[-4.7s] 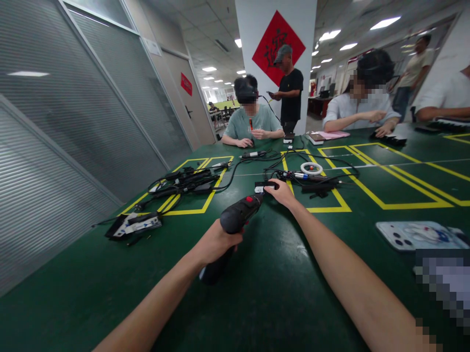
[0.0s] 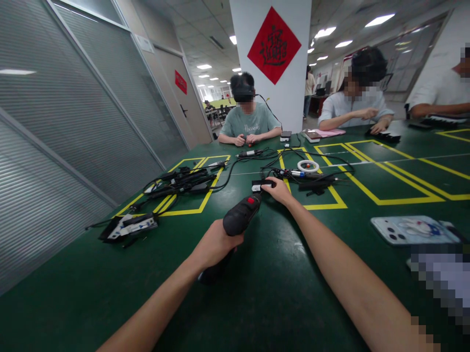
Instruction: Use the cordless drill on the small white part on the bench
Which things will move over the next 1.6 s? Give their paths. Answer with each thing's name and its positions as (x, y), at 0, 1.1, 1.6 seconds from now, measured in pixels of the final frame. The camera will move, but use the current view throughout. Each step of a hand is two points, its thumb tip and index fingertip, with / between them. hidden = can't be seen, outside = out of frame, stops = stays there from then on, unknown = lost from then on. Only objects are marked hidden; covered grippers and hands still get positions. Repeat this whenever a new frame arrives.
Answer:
black cordless drill: (239, 217) (269, 275) (268, 276)
left hand: (242, 238)/(243, 232) (253, 291)/(268, 253) (257, 208)/(258, 190)
right hand: (264, 186)/(266, 180) (272, 177)/(269, 177) (270, 181)/(269, 179)

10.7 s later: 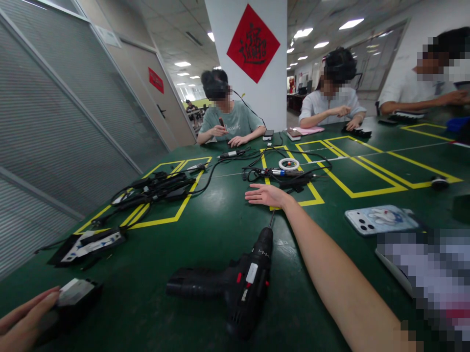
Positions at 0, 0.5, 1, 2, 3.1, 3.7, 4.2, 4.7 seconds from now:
black cordless drill: (245, 282) (245, 282) (245, 282) (245, 282) (247, 281) (226, 248) (174, 222) (195, 219)
small white and black part: hidden hidden (147, 249) (242, 193) (244, 192) stops
right hand: (257, 193)/(251, 186) (256, 193)/(251, 185) (256, 192)/(251, 186) (244, 201)/(244, 188) (243, 196)/(244, 184) (258, 176)/(256, 177) (247, 194)/(248, 182) (245, 191)/(248, 181)

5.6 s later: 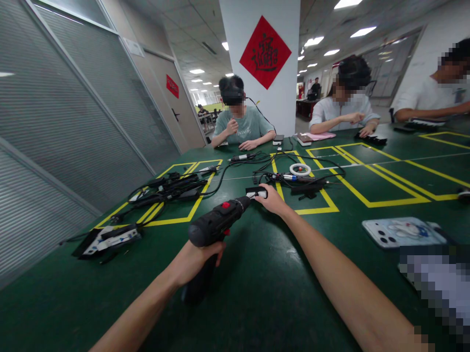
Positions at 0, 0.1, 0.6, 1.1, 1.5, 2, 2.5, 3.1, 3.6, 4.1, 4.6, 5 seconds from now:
left hand: (226, 243)/(227, 251) (226, 242)/(226, 254) (225, 240)/(223, 254) (226, 241)/(226, 251) (227, 240)/(228, 247) (228, 240)/(230, 243) (228, 241)/(228, 248) (228, 240)/(232, 238) (228, 240)/(227, 251) (229, 240)/(224, 254) (227, 240)/(230, 244) (228, 240)/(231, 240)

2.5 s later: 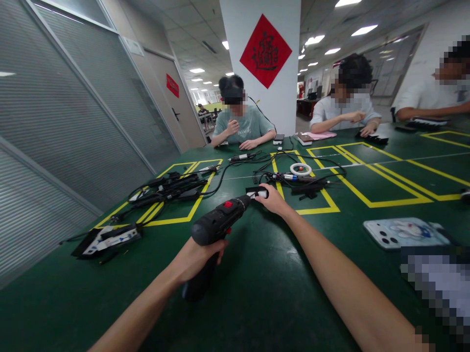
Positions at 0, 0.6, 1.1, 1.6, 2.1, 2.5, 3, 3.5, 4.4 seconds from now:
left hand: (227, 241)/(228, 248) (228, 241)/(231, 239) (228, 241)/(226, 252) (228, 240)/(224, 255) (226, 241)/(230, 244) (227, 241)/(231, 241) (226, 242)/(227, 253) stops

